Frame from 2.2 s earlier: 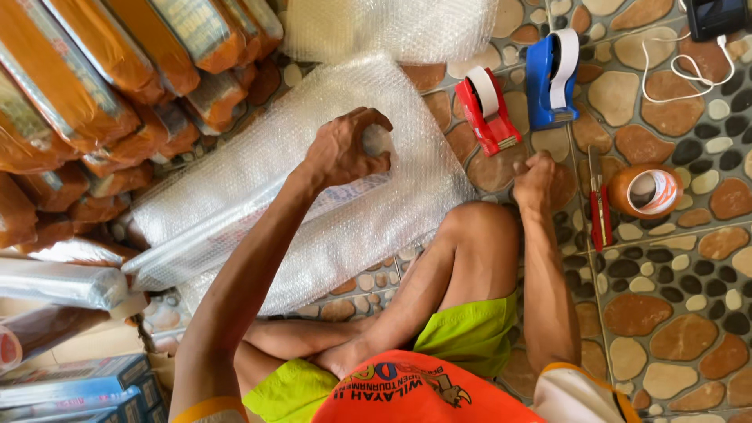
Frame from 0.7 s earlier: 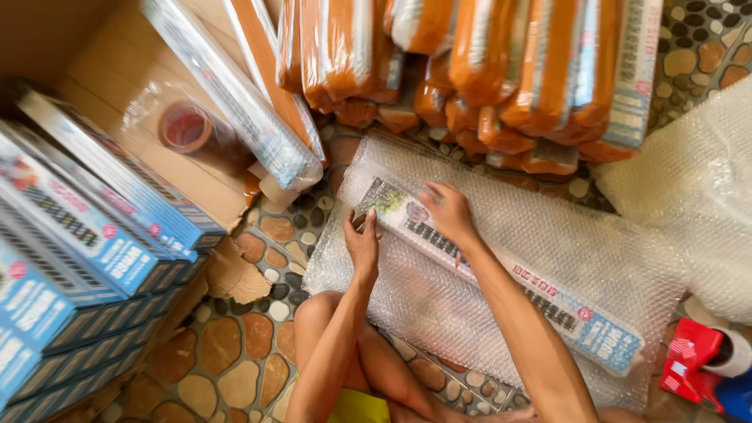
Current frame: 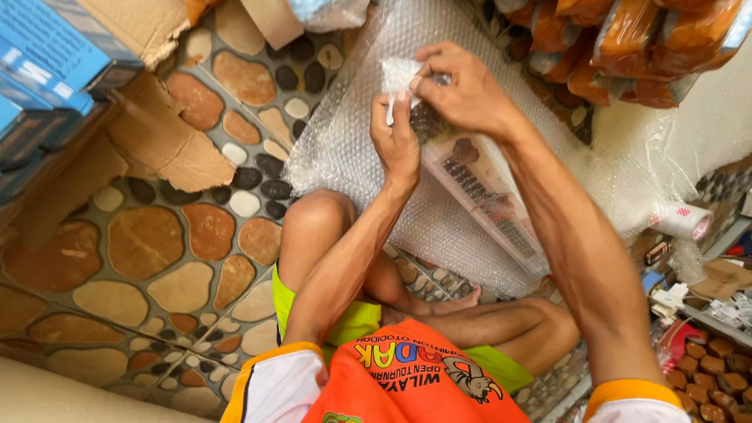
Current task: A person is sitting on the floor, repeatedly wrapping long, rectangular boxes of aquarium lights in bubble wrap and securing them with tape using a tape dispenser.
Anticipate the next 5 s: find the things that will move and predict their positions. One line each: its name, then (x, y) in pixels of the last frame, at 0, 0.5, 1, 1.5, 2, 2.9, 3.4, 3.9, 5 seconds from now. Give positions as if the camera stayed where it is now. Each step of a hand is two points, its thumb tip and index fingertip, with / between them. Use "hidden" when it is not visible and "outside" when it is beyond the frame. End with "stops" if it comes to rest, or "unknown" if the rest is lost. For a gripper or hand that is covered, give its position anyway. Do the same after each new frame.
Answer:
bubble-wrapped aquarium light box: (476, 188) (454, 188) (503, 207) (442, 190) (505, 221) (507, 228) (470, 218) (411, 174) (513, 227)
left hand: (400, 101)/(404, 116) (408, 102)/(398, 89) (410, 149)/(396, 125) (328, 131)/(327, 98) (389, 164)/(385, 147) (413, 156)/(401, 138) (374, 168)/(361, 146) (258, 126)/(233, 122) (364, 140)/(356, 126)
right hand: (419, 92)/(426, 103) (401, 103)/(396, 98) (370, 112)/(393, 52) (595, 281)/(595, 276) (563, 295)/(568, 300) (415, 118)/(447, 82) (619, 290)/(619, 288) (573, 282)/(570, 289) (359, 127)/(429, 73)

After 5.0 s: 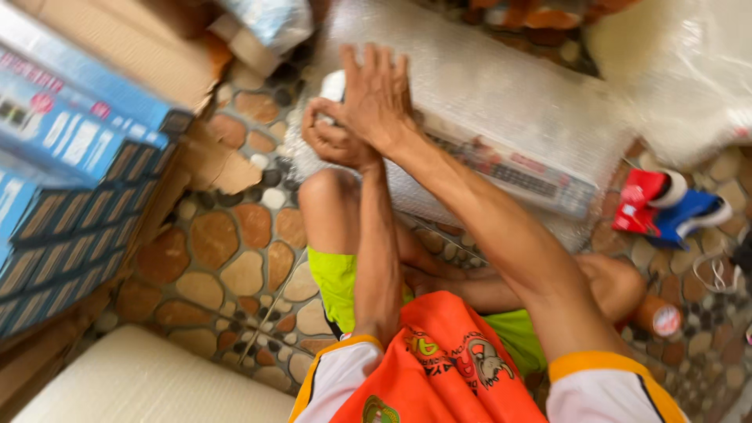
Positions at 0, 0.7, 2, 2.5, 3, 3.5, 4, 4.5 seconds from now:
bubble-wrapped aquarium light box: (470, 153) (548, 152) outside outside stops
blue and white aquarium light box: (41, 123) (41, 123) (41, 123) (41, 123) (41, 123) outside (37, 106) (246, 211)
bubble wrap sheet: (470, 118) (470, 118) (470, 118) (473, 128) (510, 142) stops
left hand: (322, 114)/(315, 107) (332, 69)/(330, 75) outside (394, 159)/(375, 112) (228, 102)/(159, 110) (134, 123)/(65, 144) (188, 166)/(131, 187) (310, 276)/(301, 256)
right hand: (320, 108)/(359, 55) (552, 224)/(590, 180) (373, 126)/(377, 103) (508, 202)/(542, 193) (519, 209)/(543, 202) (526, 209)/(532, 203) (418, 253)/(417, 238) (394, 308)/(408, 278)

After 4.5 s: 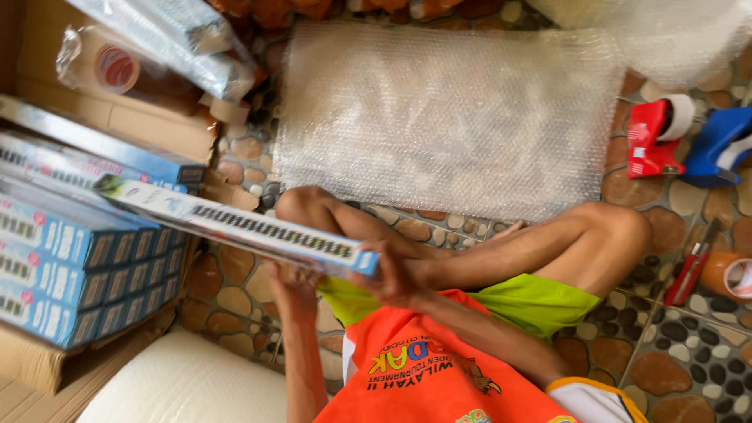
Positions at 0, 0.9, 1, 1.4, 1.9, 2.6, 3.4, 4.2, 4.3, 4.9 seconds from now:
blue and white aquarium light box: (235, 226) (449, 136) (449, 132) (436, 130) (433, 134) (441, 128) stops
bubble wrap sheet: (447, 120) (447, 120) (447, 120) (447, 120) (447, 120) (434, 110) (445, 112) (452, 115) (452, 110) (464, 92)
left hand: (270, 264)/(280, 254) (330, 117)/(304, 128) (325, 119)/(304, 131) (332, 110)/(307, 123) (324, 115)/(295, 126) (385, 206)/(378, 175) (390, 172)/(378, 174) (386, 172)/(392, 159) (344, 166)/(350, 155) (299, 100)/(288, 94)
right hand: (353, 284)/(360, 255) (563, 130)/(592, 121) (569, 134)/(588, 123) (569, 135)/(596, 129) (563, 143)/(599, 129) (501, 193)/(501, 196) (514, 191)/(511, 159) (555, 191)/(550, 180) (567, 195)/(567, 174) (602, 149)/(603, 147)

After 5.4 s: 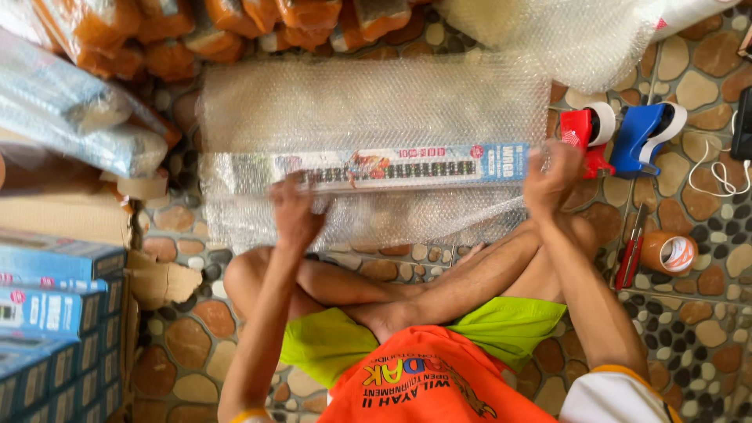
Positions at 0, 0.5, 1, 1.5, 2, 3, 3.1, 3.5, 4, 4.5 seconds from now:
blue and white aquarium light box: (382, 167) (378, 151) (387, 147) (382, 137) (387, 134) (388, 149) (390, 155) (406, 168) (415, 169) (377, 174)
bubble wrap sheet: (376, 129) (375, 120) (375, 129) (371, 130) (380, 131) (378, 149) (380, 154) (393, 162) (409, 165) (373, 172)
left hand: (306, 206)/(303, 176) (334, 194)/(319, 143) (330, 177)/(309, 146) (329, 135)/(302, 126) (390, 139)/(371, 75) (389, 159)/(388, 127) (392, 176)/(396, 146) (392, 193)/(398, 168) (220, 233)/(177, 202) (311, 201)/(315, 178)
right hand: (530, 162)/(544, 148) (487, 185)/(498, 133) (500, 150)/(513, 128) (494, 104)/(513, 99) (443, 100)/(438, 89) (455, 153)/(457, 127) (461, 169)/(461, 152) (529, 175)/(522, 170) (542, 180)/(529, 170) (537, 169)/(532, 165)

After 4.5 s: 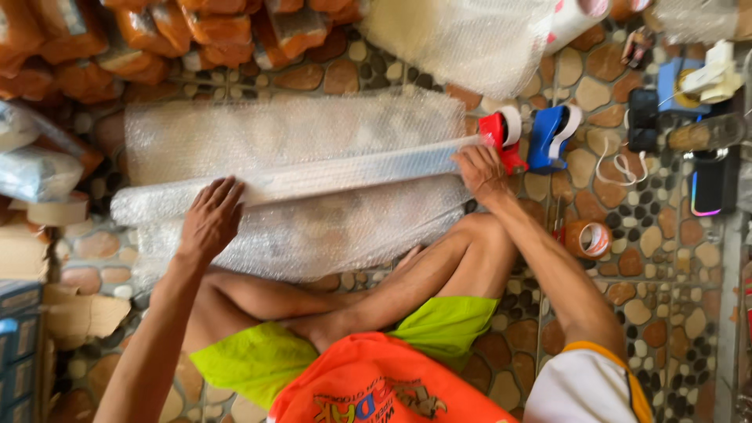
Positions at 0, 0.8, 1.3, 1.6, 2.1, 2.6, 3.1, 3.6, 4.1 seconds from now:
blue and white aquarium light box: (311, 179) (333, 175) (328, 176) (323, 179) (326, 174) (316, 180) (308, 171) (318, 165) (317, 165)
bubble wrap sheet: (311, 179) (333, 175) (328, 176) (323, 179) (326, 174) (316, 180) (308, 171) (318, 165) (317, 165)
left hand: (245, 208)/(247, 185) (208, 202)/(216, 194) (207, 204)/(216, 202) (201, 204)/(209, 200) (179, 208)/(189, 204) (180, 215)/(181, 214) (327, 187)/(335, 160) (326, 178)/(334, 160) (324, 179)/(330, 162)
right hand: (458, 163)/(452, 160) (474, 153)/(474, 154) (460, 175)/(461, 158) (357, 180)/(349, 166) (351, 176)/(348, 171) (347, 184)/(348, 173) (346, 172)/(343, 161) (518, 162)/(525, 151) (525, 177)/(534, 178)

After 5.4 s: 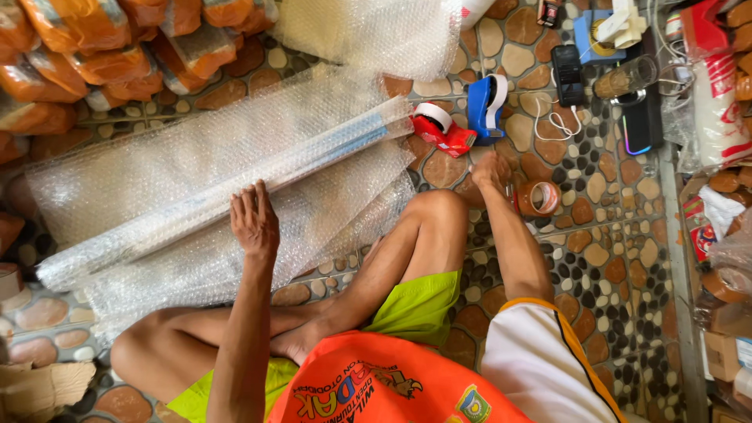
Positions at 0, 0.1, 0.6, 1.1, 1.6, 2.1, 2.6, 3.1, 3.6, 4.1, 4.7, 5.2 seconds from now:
blue and white aquarium light box: (241, 194) (238, 197) (249, 191) (235, 198) (232, 194) (212, 193) (230, 192) (225, 194) (218, 198) (223, 195) (291, 147) (279, 159)
bubble wrap sheet: (241, 194) (238, 197) (249, 191) (235, 198) (232, 194) (212, 193) (230, 192) (225, 194) (218, 198) (223, 195) (291, 147) (279, 159)
bubble wrap sheet: (282, 211) (282, 211) (282, 211) (282, 211) (261, 220) (243, 215) stops
left hand: (263, 197)/(259, 186) (260, 198)/(258, 187) (260, 204)/(262, 187) (291, 197)/(265, 181) (272, 205)/(251, 172) (326, 169)/(312, 132) (319, 166)/(327, 137) (317, 165)/(331, 137) (322, 167)/(326, 141) (205, 234)/(170, 195) (197, 218)/(191, 191) (148, 249)/(150, 224)
right hand: (482, 164)/(485, 169) (474, 167)/(480, 171) (258, 180)/(284, 187) (352, 216)/(344, 198) (371, 211)/(367, 206) (447, 164)/(460, 133) (462, 153)/(465, 152) (396, 145)/(401, 146) (397, 169)/(402, 161) (435, 165)/(451, 146) (446, 156)/(449, 155) (458, 180)/(468, 181)

